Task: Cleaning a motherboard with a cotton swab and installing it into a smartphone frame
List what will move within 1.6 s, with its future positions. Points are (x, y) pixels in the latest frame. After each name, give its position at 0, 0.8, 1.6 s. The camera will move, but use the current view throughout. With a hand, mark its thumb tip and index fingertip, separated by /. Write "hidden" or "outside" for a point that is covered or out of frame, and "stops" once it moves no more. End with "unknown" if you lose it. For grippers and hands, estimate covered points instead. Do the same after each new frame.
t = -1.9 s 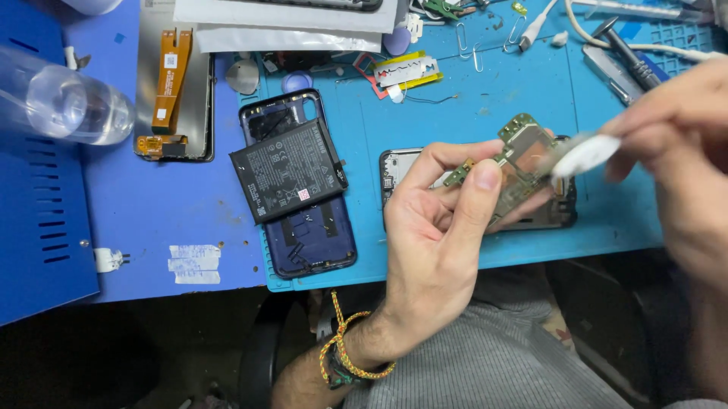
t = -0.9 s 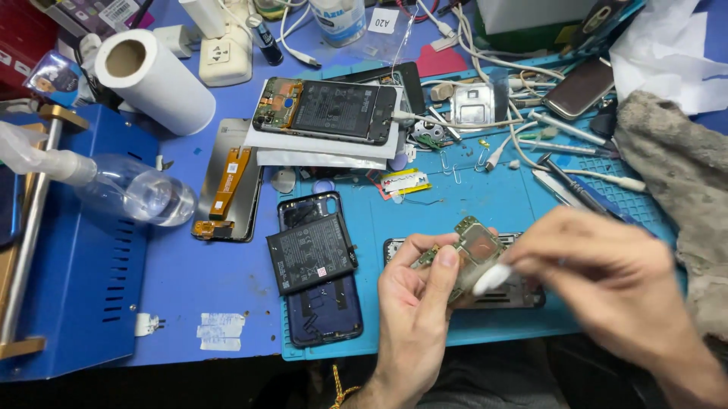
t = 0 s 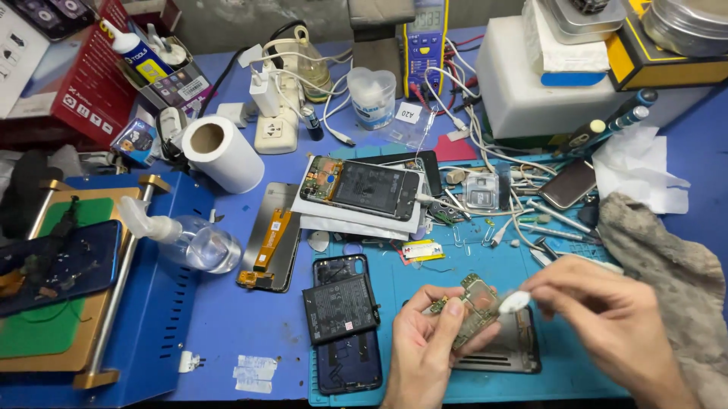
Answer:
green phone motherboard: (472, 307) (443, 307) (441, 313)
small white cleaning brush: (518, 300) (554, 288) (568, 305)
left hand: (459, 303)/(465, 301) (431, 305)/(439, 302) (427, 314)/(438, 276)
right hand: (527, 300)/(518, 305) (578, 278)/(566, 273) (566, 324)/(574, 310)

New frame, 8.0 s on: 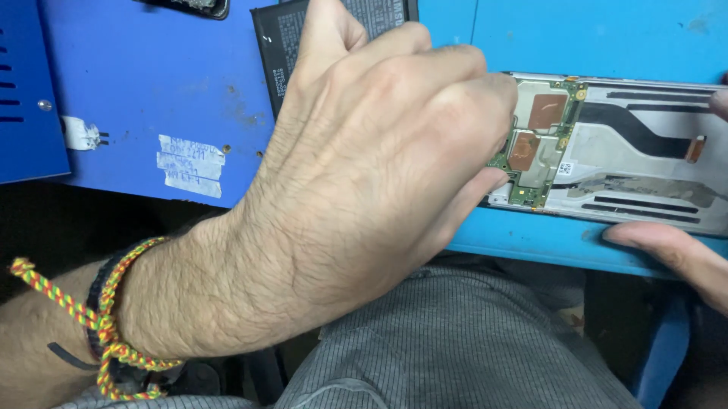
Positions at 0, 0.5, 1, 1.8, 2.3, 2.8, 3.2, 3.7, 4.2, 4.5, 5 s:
green phone motherboard: (532, 141) (523, 142) (525, 147) (521, 152) (533, 154) (535, 157) (529, 158) (529, 152) (530, 161) (545, 115) (553, 115)
left hand: (500, 179)/(470, 131) (499, 162)/(446, 152) (499, 174)/(464, 151) (501, 159)/(460, 163) (496, 137)/(460, 171) (496, 120)/(463, 158) (490, 117)/(461, 156) (462, 112)/(436, 157) (511, 71)/(489, 119) (517, 95)/(494, 145) (524, 96)/(506, 148)

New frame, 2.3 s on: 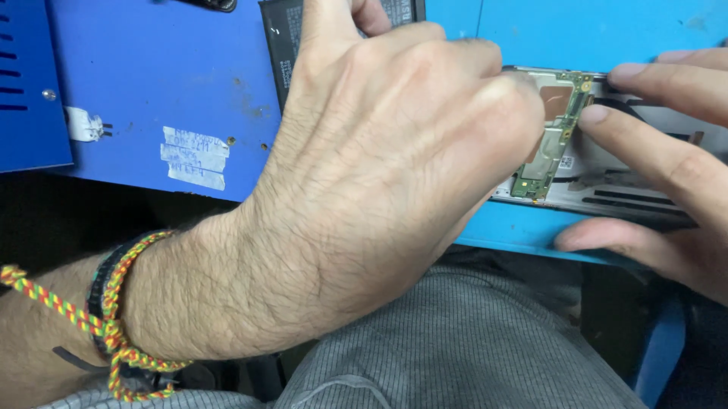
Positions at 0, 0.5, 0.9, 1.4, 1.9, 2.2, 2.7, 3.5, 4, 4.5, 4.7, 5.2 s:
green phone motherboard: (544, 136) (545, 140) (539, 141) (540, 133) (540, 145) (556, 97) (564, 97) (528, 132) (511, 138) (505, 139) (514, 143) (512, 146)
left hand: (506, 120)/(469, 155) (506, 103)/(472, 143) (499, 100)/(470, 140) (472, 94)/(445, 140) (522, 54)/(499, 102) (527, 78)/(504, 129) (535, 77)/(516, 131) (581, 289)/(527, 128) (489, 266)/(483, 126) (514, 262)/(485, 99) (501, 265)/(488, 100) (463, 270)/(471, 166)
right hand: (576, 249)/(592, 108) (570, 229)/(595, 111) (567, 224)/(592, 110) (563, 221)/(589, 106) (564, 225)/(585, 111) (560, 227)/(587, 115) (563, 227)/(594, 115) (574, 222)/(593, 106) (575, 225)/(552, 101) unknown

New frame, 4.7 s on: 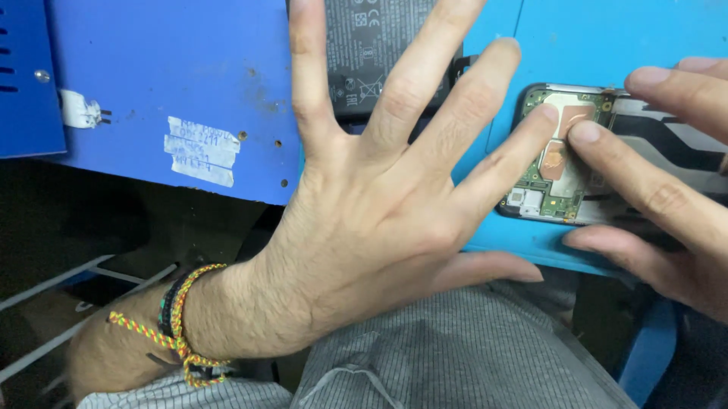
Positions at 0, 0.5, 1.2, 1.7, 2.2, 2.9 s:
green phone motherboard: (554, 152) (558, 157) (556, 158) (565, 149) (551, 130) (555, 66)
left hand: (532, 278)/(546, 110) (521, 293)/(522, 179) (560, 204)/(578, 142) (587, 170)/(597, 115) (596, 153)/(605, 97) (565, 146)/(574, 96)
right hand: (585, 243)/(590, 129) (583, 245)/(585, 128) (579, 242)/(584, 126) (586, 250)/(596, 131) (651, 190)/(647, 142) (621, 182)/(617, 132)

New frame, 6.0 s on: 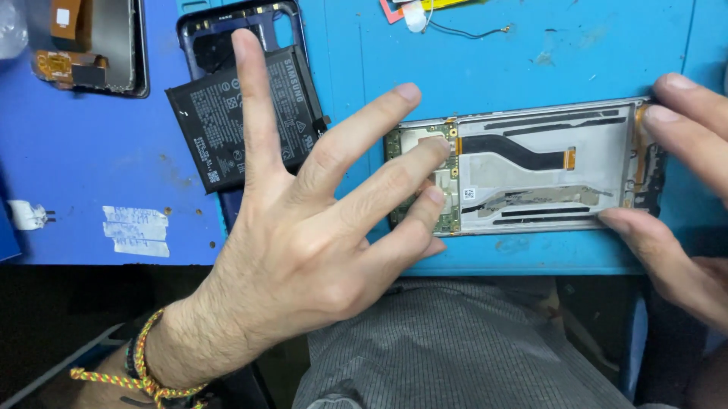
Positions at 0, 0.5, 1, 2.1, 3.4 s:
left hand: (461, 207)/(420, 205) (455, 222)/(409, 202) (443, 230)/(405, 195) (379, 247)/(402, 183) (462, 211)/(452, 133)

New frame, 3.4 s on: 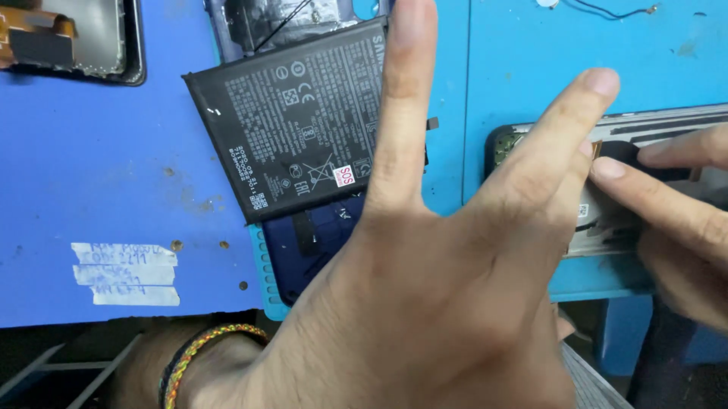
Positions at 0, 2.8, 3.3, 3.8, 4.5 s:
left hand: (587, 232)/(573, 135) (565, 261)/(549, 171) (564, 265)/(544, 176) (580, 289)/(568, 169) (618, 354)/(613, 213)

